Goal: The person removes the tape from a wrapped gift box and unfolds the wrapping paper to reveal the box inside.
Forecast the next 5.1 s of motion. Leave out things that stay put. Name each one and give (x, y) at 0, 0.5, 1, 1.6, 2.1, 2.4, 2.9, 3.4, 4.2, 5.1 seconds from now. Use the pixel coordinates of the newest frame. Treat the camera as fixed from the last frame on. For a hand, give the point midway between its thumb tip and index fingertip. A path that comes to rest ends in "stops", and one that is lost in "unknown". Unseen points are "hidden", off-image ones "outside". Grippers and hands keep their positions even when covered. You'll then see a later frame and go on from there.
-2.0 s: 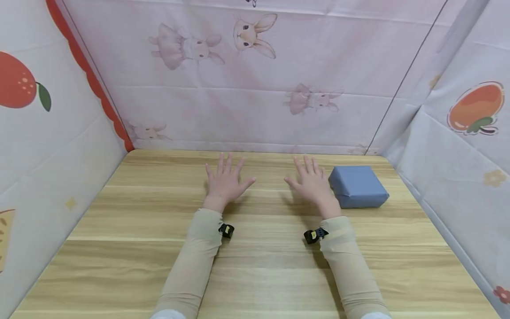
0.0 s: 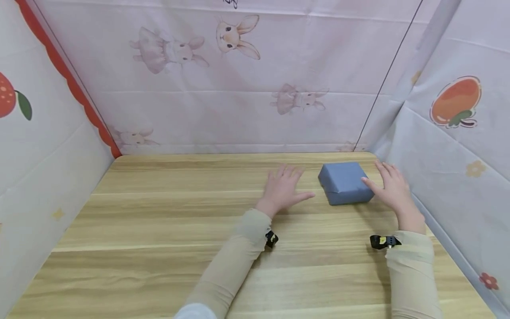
blue gift box: (346, 183) (346, 183) (349, 183) (349, 182) (347, 182) (343, 181) (336, 179) (329, 179) (317, 178) (303, 176)
gray-blue wrapping paper: (346, 183) (346, 183) (349, 183) (349, 182) (347, 182) (343, 181) (336, 179) (329, 179) (317, 178) (303, 176)
left hand: (305, 180) (323, 184) (331, 184) (332, 188) (329, 186) (326, 184) (318, 184) (310, 183) (298, 184) (283, 182)
right hand: (365, 169) (365, 181) (359, 186) (355, 186) (355, 185) (352, 183) (345, 182) (339, 182) (327, 182) (312, 181)

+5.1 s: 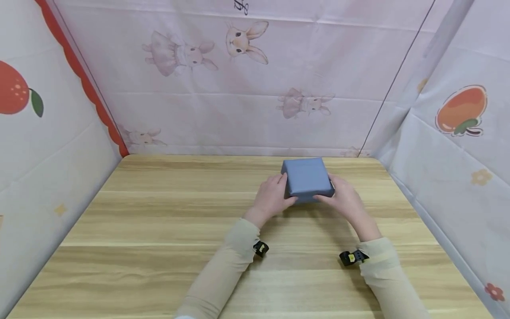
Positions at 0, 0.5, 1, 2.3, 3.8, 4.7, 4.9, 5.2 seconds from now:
blue gift box: (308, 179) (297, 177) (285, 175) (269, 179) (269, 173) (268, 178) (266, 180) (265, 182)
gray-blue wrapping paper: (308, 179) (297, 177) (285, 175) (269, 179) (269, 173) (268, 178) (266, 180) (265, 182)
left hand: (287, 185) (277, 183) (265, 181) (249, 179) (250, 172) (247, 172) stops
right hand: (316, 184) (306, 182) (293, 179) (275, 179) (280, 173) (281, 174) (280, 176) (278, 179)

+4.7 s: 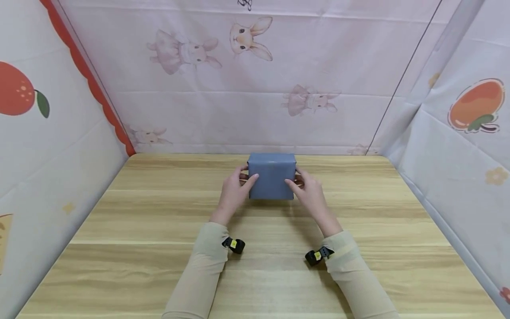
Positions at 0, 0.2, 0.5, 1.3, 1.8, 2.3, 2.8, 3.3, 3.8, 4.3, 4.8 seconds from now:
blue gift box: (272, 176) (270, 178) (269, 180) (272, 183) (273, 183) (271, 186) (270, 189) stops
gray-blue wrapping paper: (272, 176) (270, 178) (269, 180) (272, 183) (273, 183) (271, 186) (270, 189) stops
left hand: (251, 170) (249, 171) (250, 174) (256, 186) (254, 187) (253, 189) (252, 191) (252, 191) (248, 184) (248, 186) (250, 187)
right hand: (286, 173) (284, 175) (282, 177) (280, 183) (280, 188) (281, 188) (280, 188) (279, 188) (287, 183) (280, 176) (268, 175)

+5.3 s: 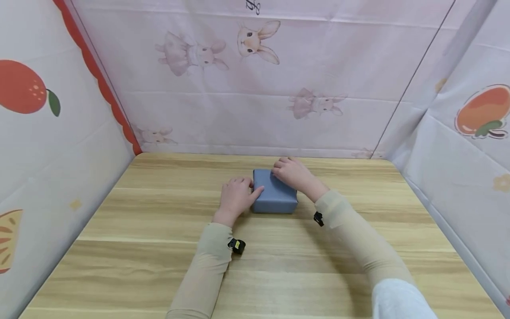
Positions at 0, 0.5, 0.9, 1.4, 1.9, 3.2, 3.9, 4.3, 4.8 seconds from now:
right hand: (270, 173) (273, 171) (273, 172) (272, 171) (273, 171) (270, 166) (273, 165) (278, 164) (287, 173)

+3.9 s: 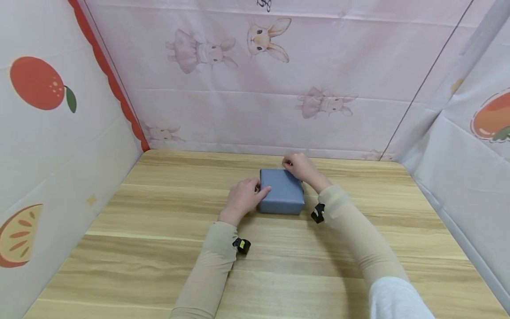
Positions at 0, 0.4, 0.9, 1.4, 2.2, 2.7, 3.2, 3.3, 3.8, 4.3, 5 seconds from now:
right hand: (280, 164) (285, 163) (294, 173) (295, 184) (299, 182) (302, 180) (305, 181) (306, 182) (307, 177) (297, 177) (295, 184)

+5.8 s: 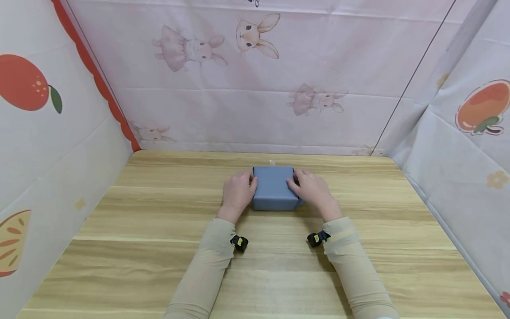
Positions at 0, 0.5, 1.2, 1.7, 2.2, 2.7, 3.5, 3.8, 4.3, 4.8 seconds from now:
gray-blue wrapping paper: (275, 188) (274, 188) (274, 188) (274, 189) (273, 187) (273, 187) (275, 191) (274, 196) (276, 203) (277, 224)
left hand: (251, 180) (245, 178) (234, 182) (231, 183) (240, 177) (252, 176) (256, 172) (259, 178) (261, 198) (258, 240)
right hand: (288, 181) (288, 181) (287, 182) (287, 182) (287, 179) (281, 170) (283, 171) (282, 179) (295, 204) (302, 237)

